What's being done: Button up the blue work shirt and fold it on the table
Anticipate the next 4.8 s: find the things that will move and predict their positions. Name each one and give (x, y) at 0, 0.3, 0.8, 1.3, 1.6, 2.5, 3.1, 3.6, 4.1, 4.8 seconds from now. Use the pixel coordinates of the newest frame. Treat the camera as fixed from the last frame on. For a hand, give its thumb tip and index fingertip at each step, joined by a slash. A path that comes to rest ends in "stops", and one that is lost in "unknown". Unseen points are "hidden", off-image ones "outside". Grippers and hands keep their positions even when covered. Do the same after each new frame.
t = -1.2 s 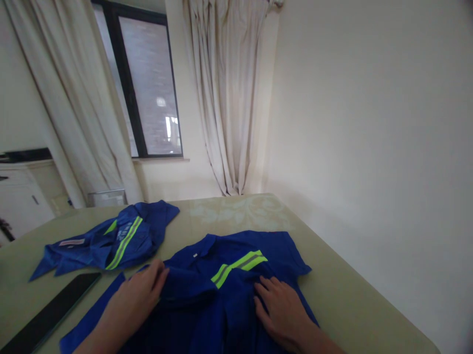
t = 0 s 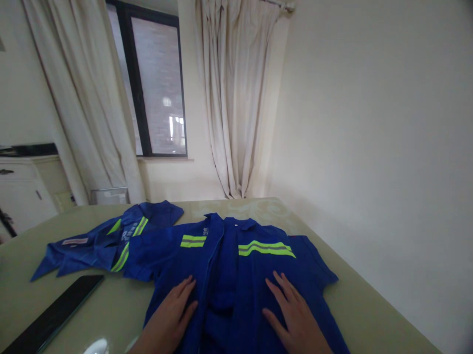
blue work shirt with neon stripes: (228, 300) (229, 270) (229, 244) (233, 242) (232, 242) (224, 249) (219, 256) (230, 255) (228, 258) (224, 261)
left hand: (193, 300)/(197, 279) (217, 275)/(215, 256) (205, 243)/(210, 236) (237, 298)/(238, 281) (216, 271)/(216, 260) (171, 249)/(175, 244) (136, 254)/(145, 243) (226, 260)/(225, 250) (237, 304)/(238, 294) (220, 285)/(221, 282)
right hand: (265, 308)/(264, 280) (253, 273)/(253, 253) (248, 248)/(243, 246) (237, 263)/(235, 249) (225, 282)/(228, 266) (237, 263)/(237, 277) (202, 323)/(203, 292) (267, 238)/(253, 241) (280, 235)/(260, 237) (251, 248)/(245, 257)

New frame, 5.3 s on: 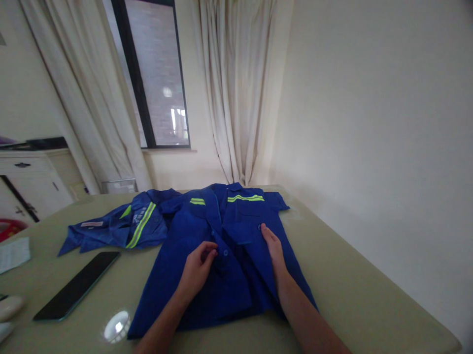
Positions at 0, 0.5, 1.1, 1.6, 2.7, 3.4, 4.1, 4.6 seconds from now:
left hand: (219, 250)/(220, 251) (238, 291)/(235, 290) (245, 301)/(245, 301) (200, 239)/(210, 240) (221, 260)/(227, 261) (224, 266)/(233, 262) (226, 265)/(228, 259) (223, 265)/(224, 262)
right hand: (261, 225)/(257, 229) (264, 225)/(261, 224) (258, 228)/(257, 230) (252, 232)/(252, 230) (230, 259)/(230, 260) (230, 261)/(233, 265) (226, 261)/(228, 264) (228, 267)/(225, 267)

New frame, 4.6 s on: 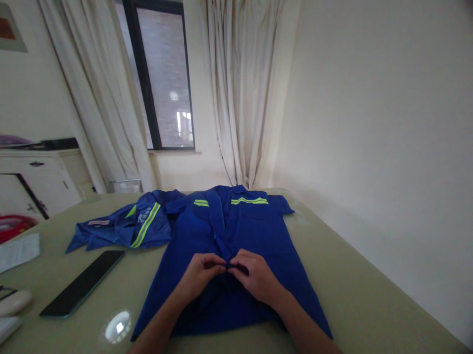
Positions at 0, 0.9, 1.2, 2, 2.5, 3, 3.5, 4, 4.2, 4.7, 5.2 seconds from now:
left hand: (226, 269)/(227, 266) (227, 273)/(225, 272) (230, 270)/(227, 272) (229, 265)/(230, 263) (228, 261)/(228, 260) (233, 305)/(229, 288) (233, 320)/(240, 289) (222, 273)/(226, 270) (222, 278)/(228, 274) (227, 264)/(228, 264) (232, 260)/(231, 265)
right hand: (231, 271)/(228, 271) (227, 273)/(234, 273) (228, 265)/(235, 269) (231, 262)/(235, 267) (231, 261)/(237, 267) (236, 257)/(232, 264) (229, 262)/(236, 278) (228, 270)/(233, 255) (237, 267)/(234, 250) (235, 262)/(233, 259) (231, 261)/(230, 260)

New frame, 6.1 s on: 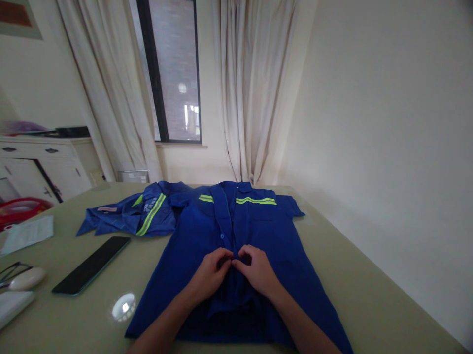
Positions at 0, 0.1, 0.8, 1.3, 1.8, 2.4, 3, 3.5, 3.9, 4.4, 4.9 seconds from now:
blue work shirt with neon stripes: (234, 248) (234, 247) (233, 247) (234, 247) (233, 248) (235, 250) (238, 254) (240, 254) stops
left hand: (231, 261)/(236, 262) (233, 268)/(235, 267) (228, 258)/(233, 259) (229, 256)/(235, 258) (233, 256)/(231, 252) (232, 263)/(237, 268) (230, 254)/(233, 252) (237, 252)/(242, 245) (239, 246)/(245, 244) (237, 246)/(243, 241) (240, 248)/(242, 247)
right hand: (233, 262)/(239, 262) (238, 259)/(238, 257) (237, 263)/(234, 261) (234, 254)/(235, 255) (236, 258)/(235, 259) (237, 250)/(234, 249) (246, 250)/(245, 249) (248, 247)/(244, 240) (251, 246)/(249, 243) (248, 244)/(247, 240) (248, 247)/(250, 243)

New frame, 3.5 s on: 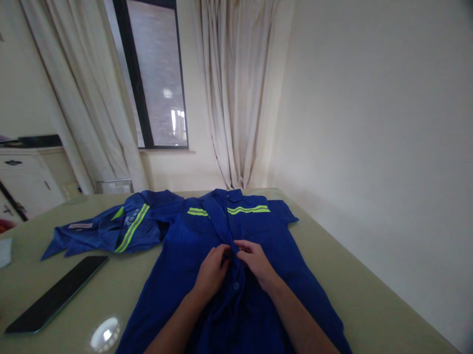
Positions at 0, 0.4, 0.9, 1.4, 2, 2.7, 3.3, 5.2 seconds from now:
blue work shirt with neon stripes: (229, 261) (231, 262) (231, 263) (231, 263) (230, 264) (230, 264) (230, 265) (231, 292)
left hand: (225, 259)/(231, 251) (228, 253)/(234, 250) (226, 253)/(232, 247) (228, 255)/(231, 253) (226, 252)/(231, 252) (227, 251)/(230, 249) (229, 252)/(230, 250) (222, 324)/(220, 309)
right hand: (236, 253)/(233, 246) (240, 252)/(238, 248) (236, 250)/(236, 245) (236, 253)/(239, 249) (232, 253)/(232, 253) (232, 252)/(230, 252) (233, 251)/(232, 252) (281, 302)/(268, 293)

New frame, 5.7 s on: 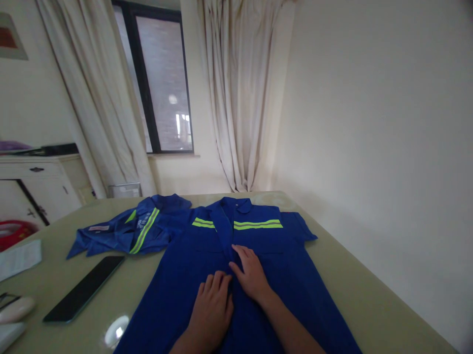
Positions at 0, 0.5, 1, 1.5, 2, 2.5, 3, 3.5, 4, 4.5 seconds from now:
blue work shirt with neon stripes: (233, 283) (235, 286) (236, 291) (238, 288) (232, 290) (233, 295) stops
left hand: (225, 292)/(231, 279) (227, 261)/(232, 248) (230, 247)/(229, 237) (234, 249)/(237, 245) (233, 264)/(234, 266) (234, 260)/(233, 266) (230, 256)/(229, 265) (230, 255)/(231, 261) (229, 265)/(231, 265) (228, 268)/(231, 268)
right hand: (232, 264)/(231, 247) (239, 258)/(237, 244) (248, 251)/(247, 246) (244, 246)/(248, 242) (234, 252)/(237, 248) (235, 253)/(238, 249) (240, 259)/(236, 256) (227, 269)/(232, 264) (236, 262)/(236, 266) (238, 261)/(237, 265)

